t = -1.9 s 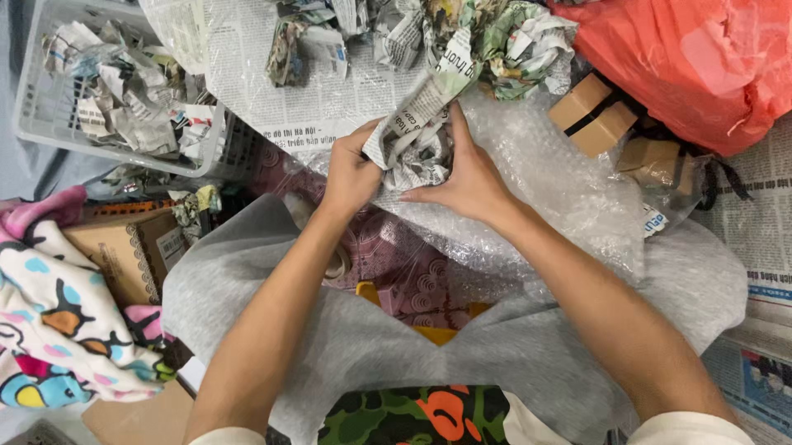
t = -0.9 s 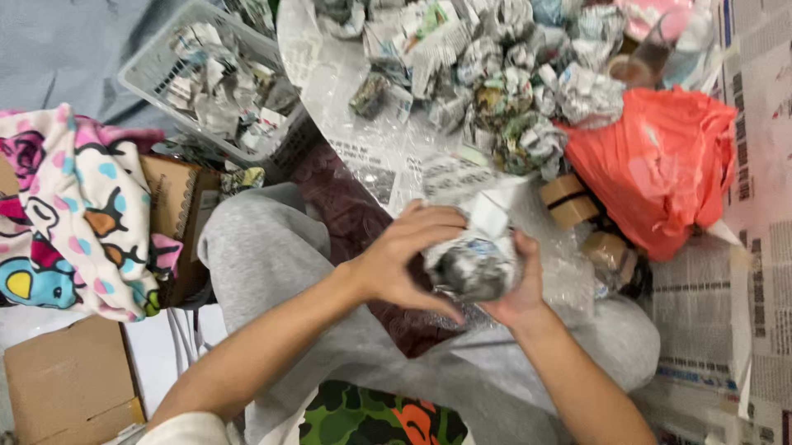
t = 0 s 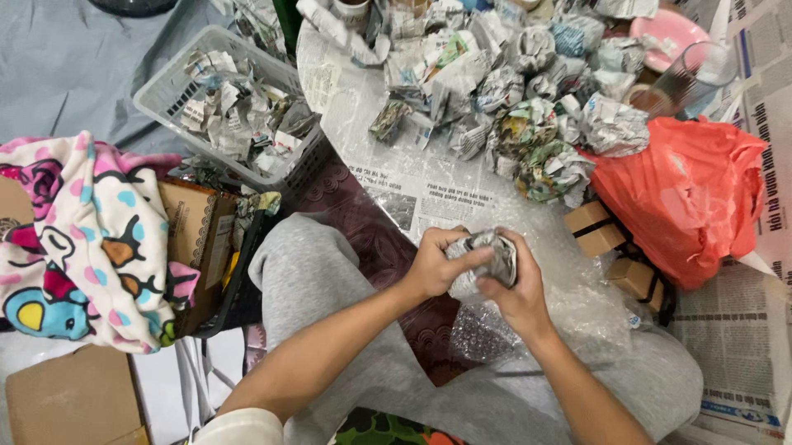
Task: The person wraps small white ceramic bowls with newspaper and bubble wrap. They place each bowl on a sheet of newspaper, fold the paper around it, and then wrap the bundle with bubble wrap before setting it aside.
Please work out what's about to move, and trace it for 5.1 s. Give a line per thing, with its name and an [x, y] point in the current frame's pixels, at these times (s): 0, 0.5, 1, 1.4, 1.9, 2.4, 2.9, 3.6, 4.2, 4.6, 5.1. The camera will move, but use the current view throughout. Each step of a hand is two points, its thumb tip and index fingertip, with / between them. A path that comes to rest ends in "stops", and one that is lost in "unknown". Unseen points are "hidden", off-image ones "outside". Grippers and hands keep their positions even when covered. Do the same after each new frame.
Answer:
newspaper-wrapped bowl: [483, 262] [501, 246] [492, 248] [495, 268] [498, 259] [515, 262] [485, 259] [484, 242] [491, 244] [487, 252] [483, 250]
left hand: [489, 257]/[488, 260] [481, 233]/[489, 235] [471, 220]/[484, 235] [479, 229]/[484, 227] [509, 272]/[509, 229] [508, 271]/[522, 220] [482, 208]/[515, 244] [479, 225]/[481, 211] [483, 227]/[488, 218] [490, 235]/[485, 229] [468, 208]/[502, 216]
right hand: [472, 281]/[491, 234] [488, 258]/[511, 227] [503, 247]/[511, 221] [518, 243]/[516, 242] [547, 237]/[532, 243] [466, 301]/[511, 275] [458, 292]/[472, 280] [465, 278]/[475, 266] [470, 277]/[485, 259] [469, 276]/[480, 253] [473, 284]/[473, 264]

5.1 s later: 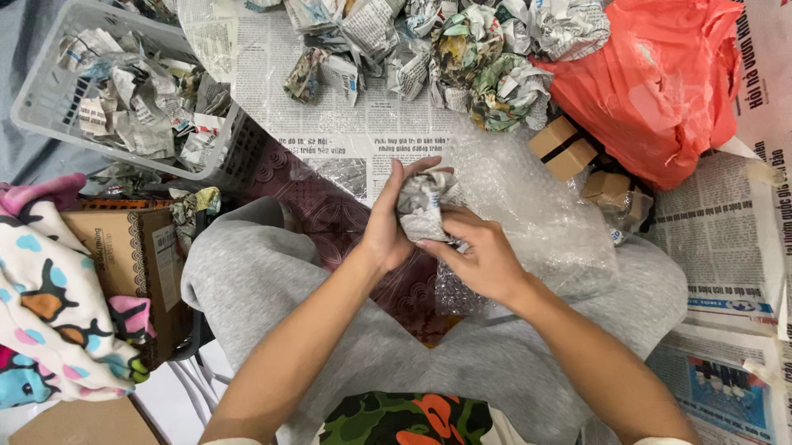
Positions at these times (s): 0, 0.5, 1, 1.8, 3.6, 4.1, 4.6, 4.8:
newspaper-wrapped bowl: [426, 206] [427, 215] [429, 224] [422, 207] outside hidden hidden hidden
stack of folded newspaper pieces: hidden hidden hidden hidden outside outside outside [327, 14]
left hand: [399, 164]/[440, 162] [421, 185]/[437, 177] [428, 193]/[446, 187] [402, 179]/[431, 177] [393, 108]/[418, 118] [402, 91]/[418, 93] [398, 103]/[396, 94] [374, 105]/[336, 71]
right hand: [424, 246]/[419, 224] [421, 252]/[421, 220] [413, 257]/[424, 209] [411, 237]/[433, 219] [541, 19]/outside unknown

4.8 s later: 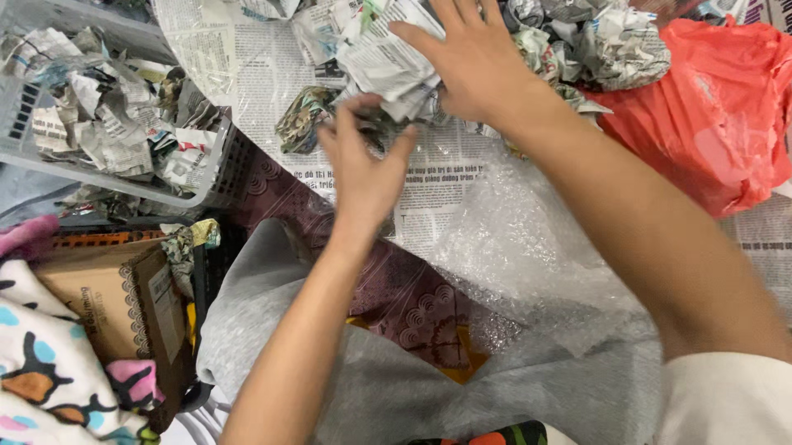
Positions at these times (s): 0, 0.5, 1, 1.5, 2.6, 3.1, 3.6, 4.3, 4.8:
bunch of crumpled newspaper scraps: [340, 114] [350, 122] [366, 94] [377, 92] [235, 62] [411, 117] [677, 96] stops
newspaper sheet with colored stripes: hidden hidden hidden hidden [389, 52] [486, 240] [523, 223] [450, 203] [449, 199]
stack of folded newspaper pieces: [394, 56] [365, 52] hidden hidden hidden [399, 48] stops
left hand: [412, 137]/[368, 96] [355, 172]/[303, 79] [378, 159]/[331, 67] [365, 162]/[354, 100] [257, 110]/[213, 65] [442, 171]/[450, 120] unknown
right hand: [454, 86]/[409, 26] [419, 53]/[423, 45] [386, 131]/[384, 102] [403, 98]/[389, 55] [398, 111]/[401, 93] [499, 263]/[493, 243] [525, 229]/[523, 202] [501, 208]/[519, 162] [503, 208]/[505, 175]

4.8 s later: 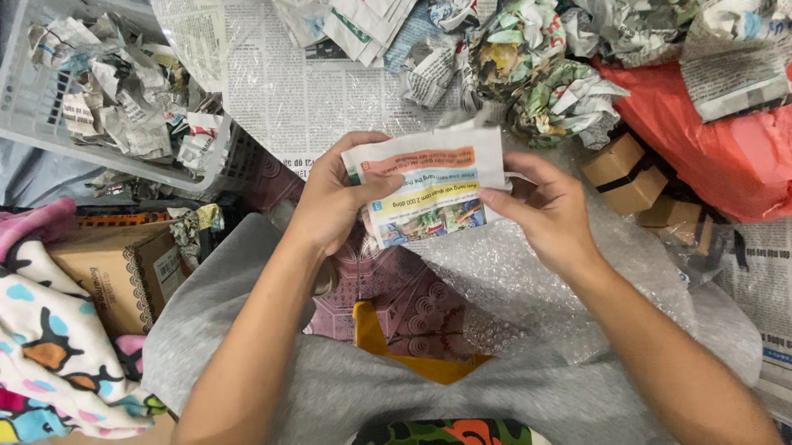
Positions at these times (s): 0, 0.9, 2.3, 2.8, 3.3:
newspaper sheet with colored stripes: [427, 185] [448, 174] [385, 173] [371, 191] [375, 179]
left hand: [397, 184]/[390, 143] [397, 179]/[388, 126] [415, 228]/[423, 176] [438, 236]/[425, 204] [456, 243]/[455, 185]
right hand: [488, 195]/[493, 158] [499, 225]/[492, 221] [481, 202]/[494, 182] [441, 167]/[455, 139] unknown

